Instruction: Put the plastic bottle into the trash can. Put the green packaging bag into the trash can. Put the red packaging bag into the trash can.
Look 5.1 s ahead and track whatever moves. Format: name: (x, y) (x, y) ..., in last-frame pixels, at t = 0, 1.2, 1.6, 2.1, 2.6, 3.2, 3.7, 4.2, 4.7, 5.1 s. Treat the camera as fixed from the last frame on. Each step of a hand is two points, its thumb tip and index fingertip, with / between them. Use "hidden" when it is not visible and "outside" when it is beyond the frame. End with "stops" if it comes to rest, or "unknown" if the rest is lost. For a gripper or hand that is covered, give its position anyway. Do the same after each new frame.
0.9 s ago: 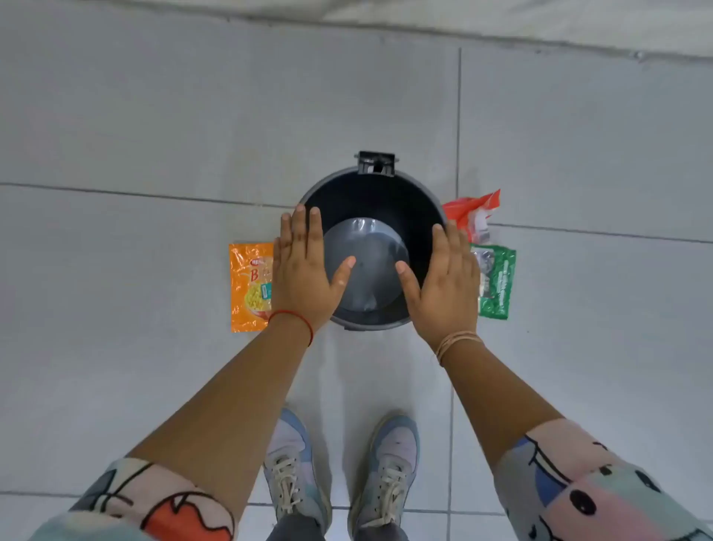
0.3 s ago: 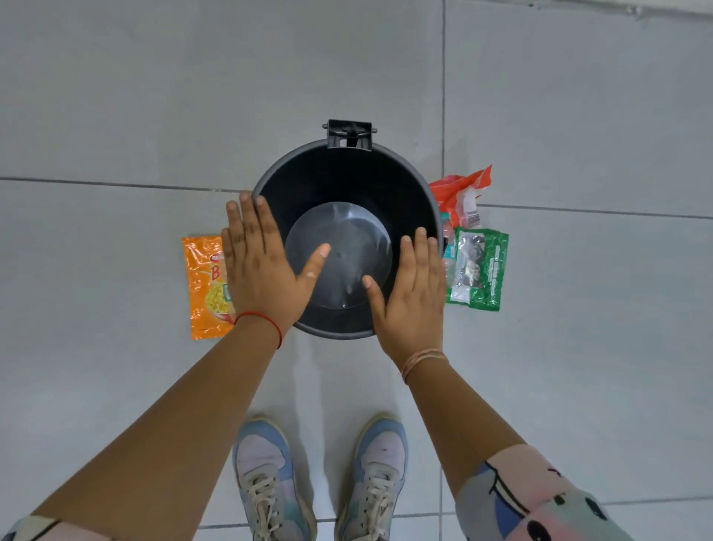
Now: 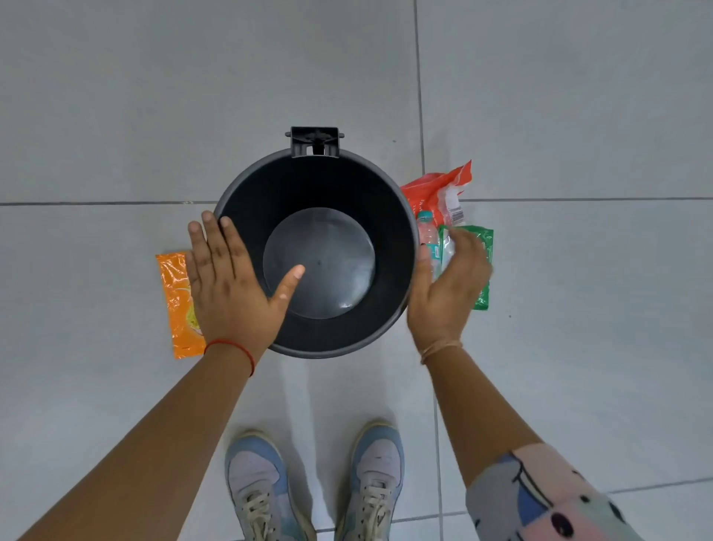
clear plastic bottle with teal label: (429, 243) (327, 250) (345, 260) (345, 260) (345, 260) (345, 260) (345, 260) (345, 260) (345, 260) hidden
green packaging bag: (477, 263) (477, 263) (465, 263) (453, 262) (484, 205) (335, 262) (322, 276) stops
red Coca-Cola packaging bag: (437, 199) (437, 199) (437, 199) (437, 199) (437, 199) (437, 199) (437, 199) (455, 227) (399, 189) (339, 244)
left hand: (301, 264)/(222, 217) (281, 257)/(217, 213) (308, 263)/(241, 205) (314, 263)/(244, 206) (311, 269)/(251, 218) (267, 257)/(228, 221) (274, 254)/(223, 219) (272, 255)/(223, 218) (252, 259)/(223, 217) (258, 257)/(222, 216)
right hand: (425, 242)/(450, 228) (343, 266)/(348, 244) (422, 192)/(437, 175) (417, 294)/(458, 265) (488, 260)/(499, 224) (349, 296)/(344, 286) (477, 203)/(479, 187) (436, 273)/(437, 264) (390, 293)/(398, 248) (306, 300)/(299, 260)

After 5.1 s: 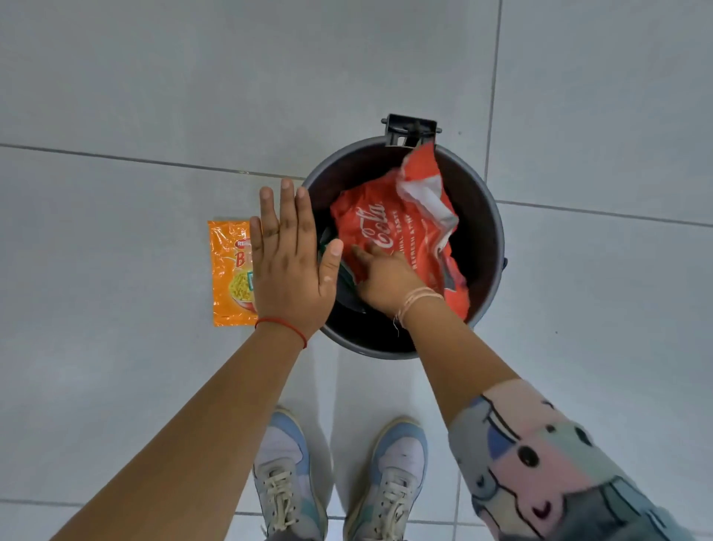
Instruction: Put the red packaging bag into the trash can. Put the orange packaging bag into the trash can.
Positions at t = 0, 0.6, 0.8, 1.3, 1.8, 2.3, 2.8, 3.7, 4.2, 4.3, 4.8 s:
red Coca-Cola packaging bag: (401, 232) (385, 248) (404, 256) stops
clear plastic bottle with teal label: hidden hidden hidden hidden (249, 276) (269, 263) (388, 224) (372, 249) (372, 249) (372, 249) hidden
orange Bites snack bag: (237, 272) (237, 272) (237, 272) (237, 272) (237, 272) (237, 272) (237, 272) (237, 272) (249, 268) (242, 269) (249, 222)
left hand: (331, 233)/(296, 187) (337, 231)/(299, 185) (338, 231)/(300, 186) (346, 242)/(306, 194) (254, 264)/(212, 231) (284, 275)/(278, 239) (419, 240)/(397, 177) (239, 262)/(201, 244) (235, 285)/(211, 278) (219, 285)/(210, 283) (216, 268)/(212, 252)
right hand: (358, 286)/(353, 244) (359, 285)/(365, 226) (379, 246)/(381, 205) (424, 260)/(476, 209) (420, 265)/(476, 215) (424, 266)/(482, 209) (446, 262)/(481, 212) (447, 264)/(482, 212) (441, 258)/(483, 202) (441, 264)/(484, 212) (459, 261)/(488, 212)

